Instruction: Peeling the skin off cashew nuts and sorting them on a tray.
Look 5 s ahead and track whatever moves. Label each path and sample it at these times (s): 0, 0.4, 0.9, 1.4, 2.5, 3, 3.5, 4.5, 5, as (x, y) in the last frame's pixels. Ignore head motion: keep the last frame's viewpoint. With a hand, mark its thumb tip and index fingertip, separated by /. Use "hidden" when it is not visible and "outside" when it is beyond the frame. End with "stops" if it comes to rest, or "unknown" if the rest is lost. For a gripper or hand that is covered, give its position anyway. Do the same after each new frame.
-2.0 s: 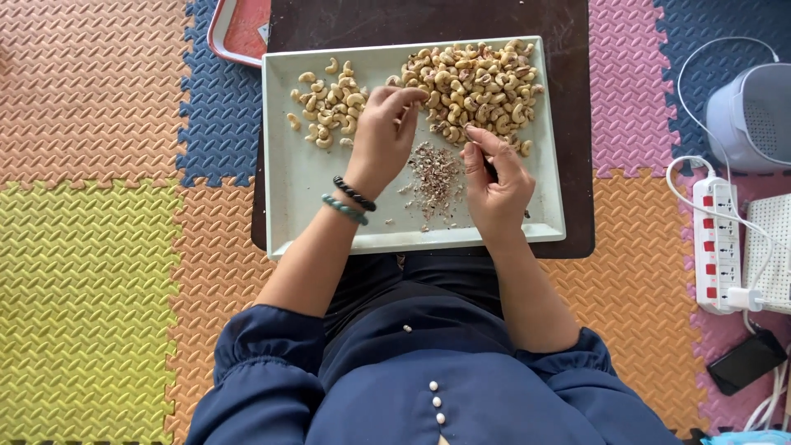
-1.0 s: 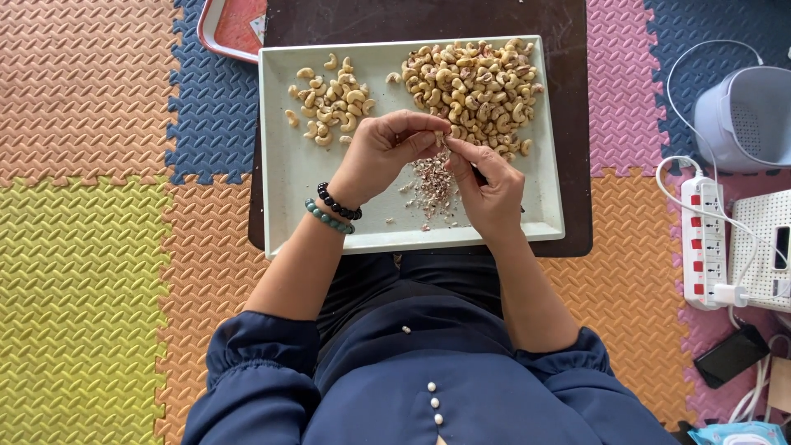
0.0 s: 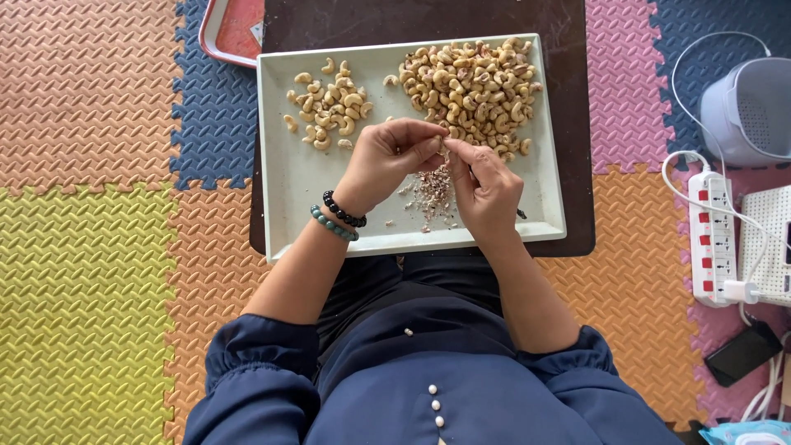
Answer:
left hand: (434, 143)/(439, 129) (441, 147)/(439, 130) (441, 149)/(441, 124) (439, 153)/(440, 128) (441, 158)/(443, 136) (439, 155)/(441, 141) (433, 145)/(444, 142) (434, 146)/(445, 134) (443, 157)/(444, 137)
right hand: (453, 152)/(445, 141) (466, 148)/(463, 130) (454, 152)/(450, 134) (449, 158)/(448, 141) (449, 164)/(449, 150) (456, 157)/(450, 148) (455, 161)/(452, 147) stops

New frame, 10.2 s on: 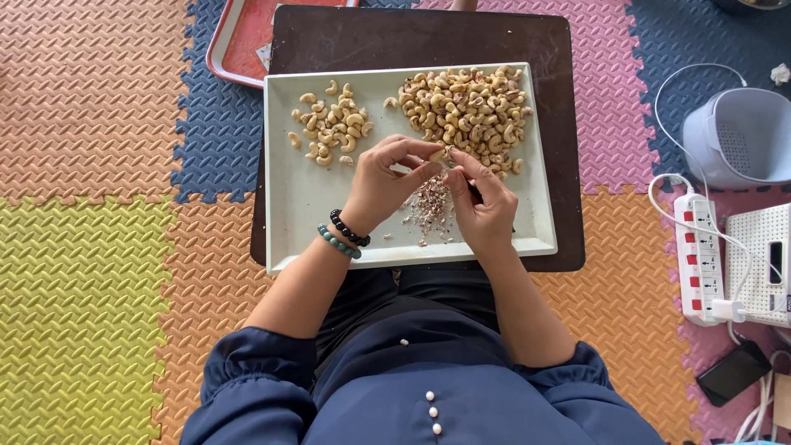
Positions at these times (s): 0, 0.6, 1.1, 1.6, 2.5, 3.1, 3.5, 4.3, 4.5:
cashew nut: (389, 101) (389, 101) (389, 101) (395, 96) (448, 154) (453, 162) (446, 158) stops
left hand: (441, 166)/(436, 145) (357, 122)/(354, 96) (362, 130)/(366, 122) (380, 110)/(392, 86) (438, 157)/(441, 143) (438, 166)/(441, 154) (432, 154)/(436, 149) stops
right hand: (453, 173)/(453, 153) (454, 173)/(453, 153) (459, 173)/(458, 154) (457, 176)/(455, 158) (454, 174)/(457, 154) (456, 175)/(457, 154) (451, 175)/(447, 163) (446, 178)/(441, 167) (445, 177)/(440, 168)

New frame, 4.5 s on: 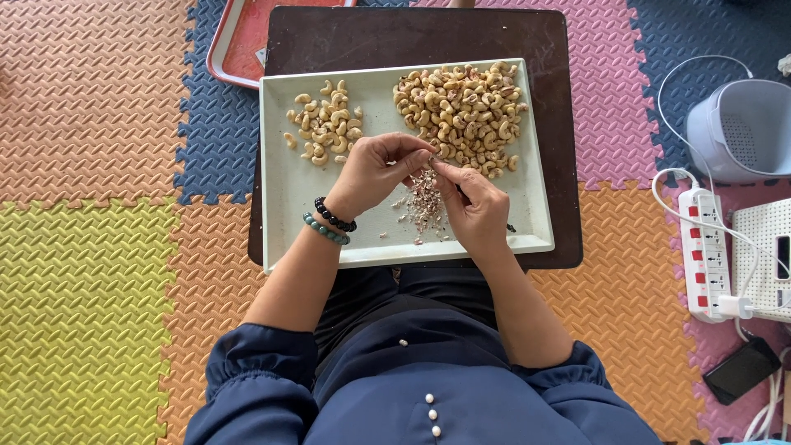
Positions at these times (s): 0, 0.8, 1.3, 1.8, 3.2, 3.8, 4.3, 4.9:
left hand: (424, 156)/(427, 151) (425, 155)/(430, 152) (427, 159)/(428, 151) (428, 160)/(431, 153) (430, 167)/(435, 141) (437, 176)/(439, 151) stops
right hand: (437, 175)/(432, 166) (438, 174)/(433, 163) (437, 175)/(432, 162) (442, 173)/(437, 163) (442, 171)/(443, 156) (442, 175)/(444, 160) (445, 175)/(446, 157) (449, 170)/(443, 162)

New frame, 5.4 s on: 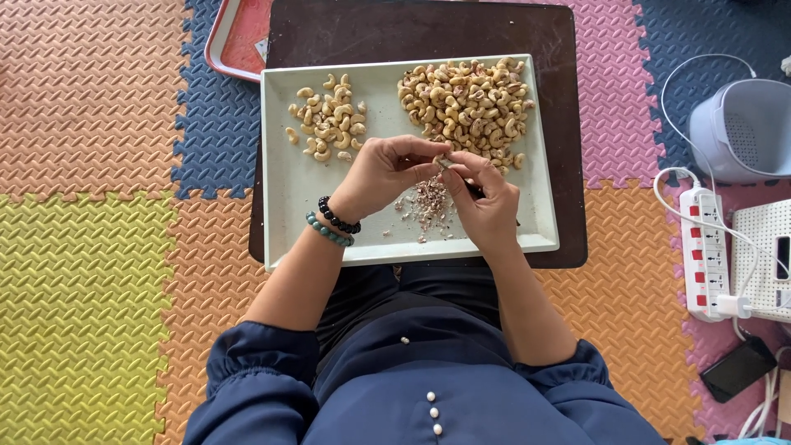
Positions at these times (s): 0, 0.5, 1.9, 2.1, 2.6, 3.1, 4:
left hand: (439, 171)/(442, 147) (439, 166)/(442, 149) (440, 164)/(440, 139) (441, 167)/(441, 143) (442, 171)/(441, 146) (441, 172)/(440, 147) (442, 172)/(436, 162)

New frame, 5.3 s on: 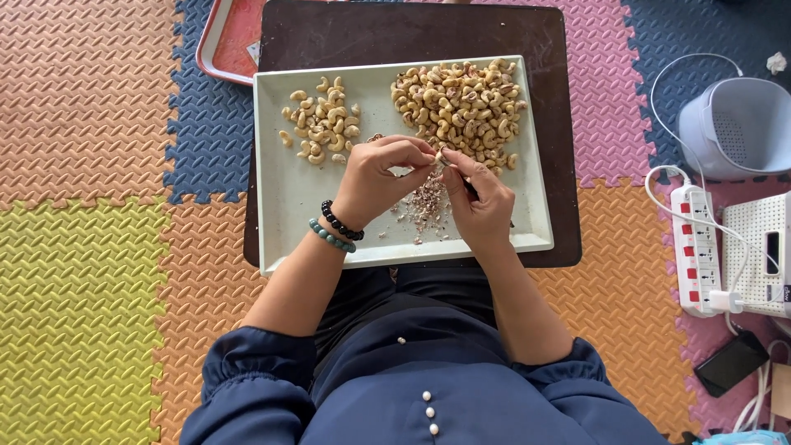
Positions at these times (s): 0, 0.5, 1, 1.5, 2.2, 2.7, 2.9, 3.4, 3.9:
small black-handled peeling knife: (470, 189) (473, 187) (471, 187) (479, 186) (485, 182) (466, 184) stops
cashew nut: hidden hidden hidden hidden (413, 116) (433, 150) stops
left hand: (431, 166)/(429, 162) (431, 166)/(429, 157) (425, 159)/(423, 148) (385, 118)/(391, 108) (407, 122)/(412, 115) (423, 152)/(428, 143) (426, 160)/(432, 141) (428, 160)/(430, 138) (424, 153)/(426, 140)
right hand: (445, 168)/(444, 151) (449, 165)/(447, 150) (450, 165)/(443, 155) (460, 163)/(455, 151) (470, 160)/(468, 146) (442, 165)/(438, 150) (444, 161)/(441, 145) (439, 165)/(436, 155) (439, 168)/(436, 156)

